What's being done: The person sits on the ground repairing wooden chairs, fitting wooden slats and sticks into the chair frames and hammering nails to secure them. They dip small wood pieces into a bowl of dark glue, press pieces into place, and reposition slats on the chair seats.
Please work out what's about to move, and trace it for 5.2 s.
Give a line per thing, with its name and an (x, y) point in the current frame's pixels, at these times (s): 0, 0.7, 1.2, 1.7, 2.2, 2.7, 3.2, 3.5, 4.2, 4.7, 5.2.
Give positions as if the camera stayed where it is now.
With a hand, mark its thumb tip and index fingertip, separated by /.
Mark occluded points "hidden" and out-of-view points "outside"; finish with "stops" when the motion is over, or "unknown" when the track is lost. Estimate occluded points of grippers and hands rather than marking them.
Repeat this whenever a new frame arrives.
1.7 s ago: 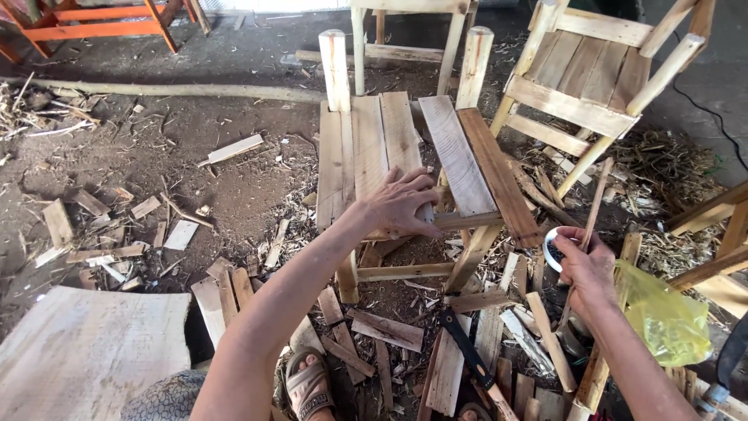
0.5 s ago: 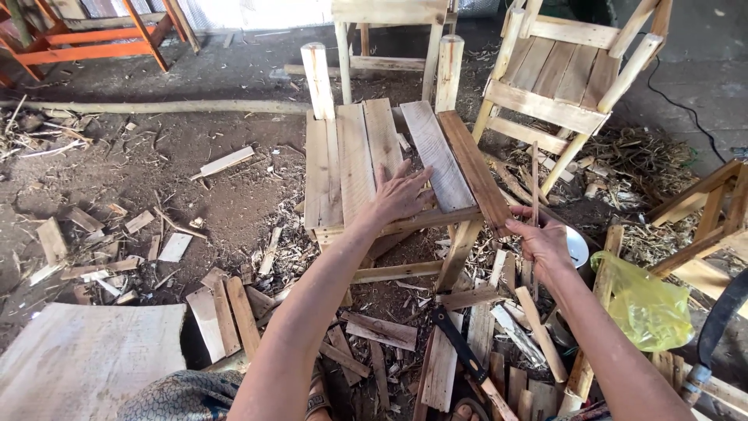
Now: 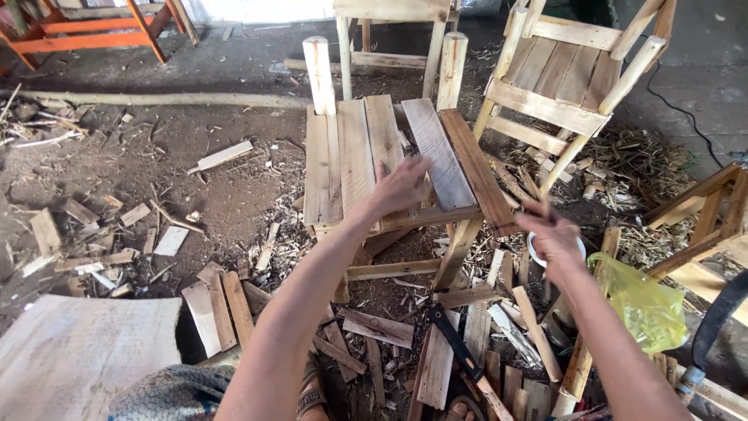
thin narrow wooden slat: (546, 228) (490, 343) (473, 340) (472, 346) (474, 335) (535, 264) (479, 217) (440, 229) (443, 174) (223, 224) (195, 302)
brown wooden slat with a tapered end: (237, 308) (237, 308) (235, 299) (238, 288) (252, 210) (256, 278) (236, 306) (236, 311) (236, 311) (236, 311) (254, 304)
left hand: (430, 181)/(429, 159) (262, 297)/(250, 289) (264, 343)/(258, 315) (259, 328)/(249, 305) (285, 259)/(276, 245) (280, 298)/(269, 283) (269, 291)/(240, 280) (397, 199)/(402, 190) (448, 208)/(454, 199) (235, 237)/(237, 226) (280, 311)/(270, 306)
right hand: (515, 215)/(528, 206) (487, 332)/(485, 341) (469, 349)/(472, 353) (469, 350)/(476, 352) (470, 349)/(475, 351) (530, 267)/(541, 271) (484, 216)/(485, 210) (444, 219)/(448, 212) (467, 239)/(464, 232) (502, 258)/(491, 251) (512, 279)/(503, 272)

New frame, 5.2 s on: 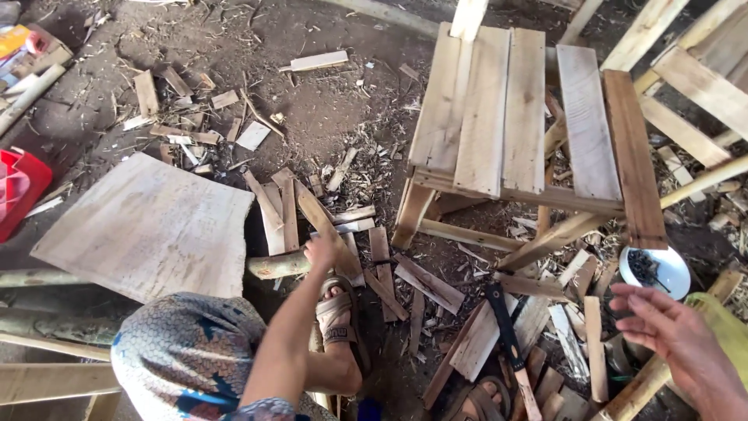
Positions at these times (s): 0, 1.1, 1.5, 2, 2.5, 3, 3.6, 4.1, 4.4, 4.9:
brown wooden slat with a tapered end: (325, 228) (331, 148) (573, 107) (583, 120) (571, 128) (565, 134) (564, 137) (557, 140) (554, 138) (550, 137)
left hand: (338, 239)/(330, 231) (332, 163)/(296, 137) (517, 125)/(490, 35) (540, 128)/(530, 80) (538, 130)/(535, 91) (530, 129)/(532, 101) (532, 128)/(536, 120) (530, 135)/(534, 116) (530, 135)/(534, 111) (531, 136)/(534, 110)
right hand: (633, 303)/(619, 290) (642, 301)/(626, 292) (637, 289)/(621, 279) (658, 302)/(643, 288) (647, 294)/(633, 281) (641, 297)/(626, 283) (657, 307)/(641, 291) (643, 298)/(628, 289) (703, 269)/(709, 253) (656, 246)/(667, 222)

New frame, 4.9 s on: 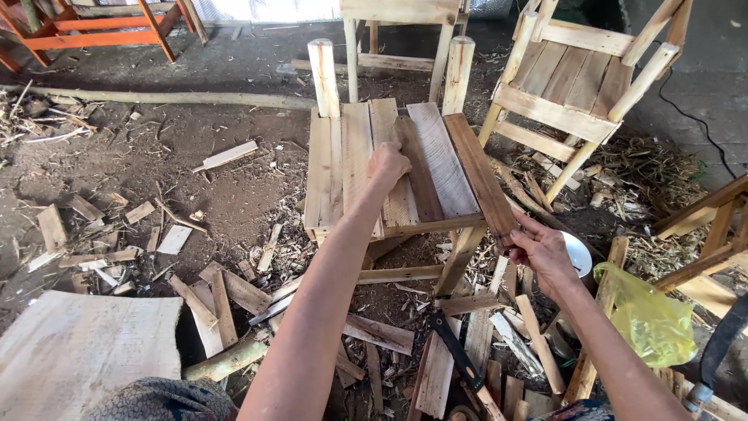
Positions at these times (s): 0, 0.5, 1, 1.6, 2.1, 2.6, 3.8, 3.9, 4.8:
narrow reddish-brown slat: (223, 309) (223, 309) (223, 309) (223, 309) (217, 299) (217, 298) (220, 295) (213, 293) (224, 300)
left hand: (407, 171)/(404, 149) (394, 159)/(397, 148) (267, 202)/(266, 193) (263, 307)/(266, 310) (238, 334)/(225, 327) (240, 325)/(222, 325) (221, 314)/(215, 310) (216, 281)/(204, 274) (418, 173)/(410, 152)
right hand: (513, 233)/(516, 211) (511, 228)/(513, 210) (558, 230)/(552, 218) (508, 213)/(500, 205) (532, 235)/(524, 220) (527, 238)/(518, 226) (558, 240)/(555, 223) (556, 237)/(553, 221) (439, 224)/(428, 202)

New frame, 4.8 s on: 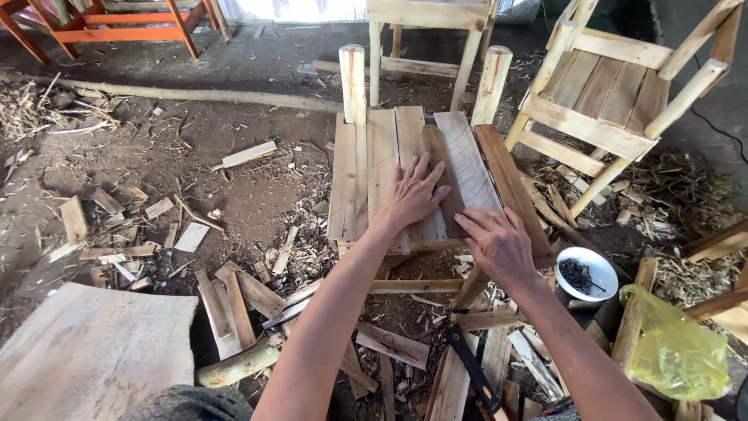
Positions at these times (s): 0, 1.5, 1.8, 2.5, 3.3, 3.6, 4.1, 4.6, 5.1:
short dark wood strip: (387, 388) (387, 388) (387, 388) (382, 375) (418, 336) (372, 344) (372, 353) (373, 350) (369, 354)
pale wooden slat: (559, 364) (559, 364) (559, 364) (559, 364) (559, 364) (559, 364) (555, 351) (543, 348) (551, 357)
left hand: (449, 187)/(441, 165) (308, 184)/(300, 175) (314, 295)/(303, 291) (395, 398)/(375, 389) (420, 349)/(416, 351) (379, 359)/(364, 346) (371, 370)/(364, 358) (372, 372)/(367, 362) (331, 248)/(319, 244)
right hand: (467, 241)/(458, 217) (545, 352)/(543, 334) (490, 390)/(499, 386) (514, 406)/(527, 399) (442, 371)/(441, 376) (471, 394)/(469, 378) (555, 385)/(559, 373) (540, 386)/(558, 376) (560, 349)/(556, 349)

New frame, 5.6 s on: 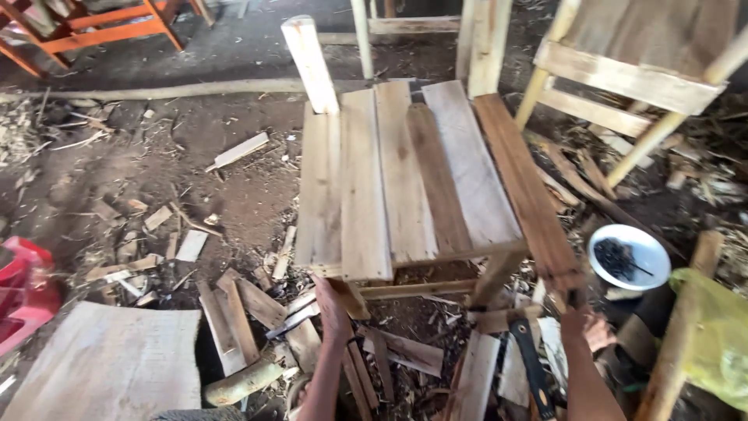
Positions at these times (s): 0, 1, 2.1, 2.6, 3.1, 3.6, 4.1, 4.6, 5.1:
slim tan wooden stick: hidden hidden hidden (655, 230) (676, 252) (541, 343) (491, 404) (534, 372) (534, 358)
left hand: (317, 276)/(346, 286) (319, 283)/(342, 277) (312, 283)/(341, 286) (313, 286)/(339, 283) (322, 304)/(334, 289) (340, 341)/(346, 341) (339, 345)/(344, 343) (279, 346)/(273, 344) (248, 361)/(240, 351)
right hand: (578, 310)/(580, 319) (570, 301)/(588, 313) (581, 298)/(585, 302) (677, 250)/(679, 265) (736, 270)/(684, 282) (610, 343)/(603, 361) (547, 413)/(538, 384) (579, 382)/(585, 368) (600, 375)/(609, 368)

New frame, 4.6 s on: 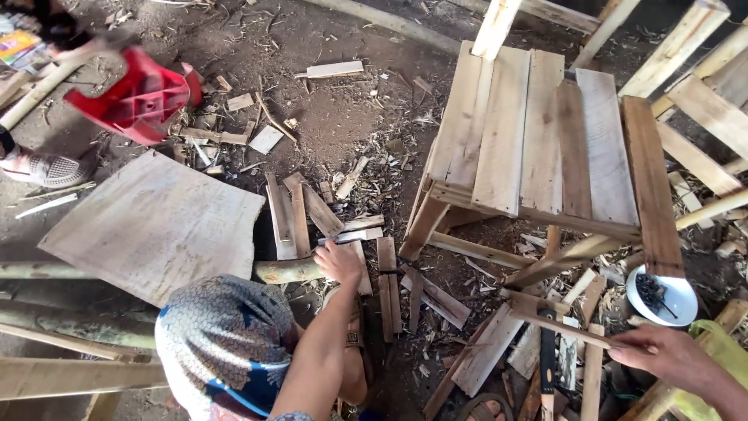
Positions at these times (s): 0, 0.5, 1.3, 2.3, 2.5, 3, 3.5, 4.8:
thin narrow wooden slat: (277, 207) (277, 207) (285, 216) (616, 140) (663, 196) outside (722, 213) (733, 178)
brown wooden slat with a tapered end: (574, 150) (574, 150) (574, 150) (574, 150) (574, 150) (574, 150) (582, 157) (637, 146)
slim tan wooden stick: (579, 333) (571, 329) (580, 346) (593, 368) stops
left hand: (339, 248)/(334, 245) (306, 251)/(301, 241) (304, 241)/(292, 219) (581, 208)/(572, 195) (601, 265)/(602, 257) (570, 147)/(570, 113) (590, 131)/(581, 96) (710, 120)/(691, 128)
right hand: (612, 353)/(615, 349) (623, 359)/(629, 359) (609, 363)/(614, 371) (701, 240)/(681, 224) (626, 235)/(614, 222) (719, 257)/(726, 263) (665, 248)/(678, 254) (711, 233)/(677, 240)

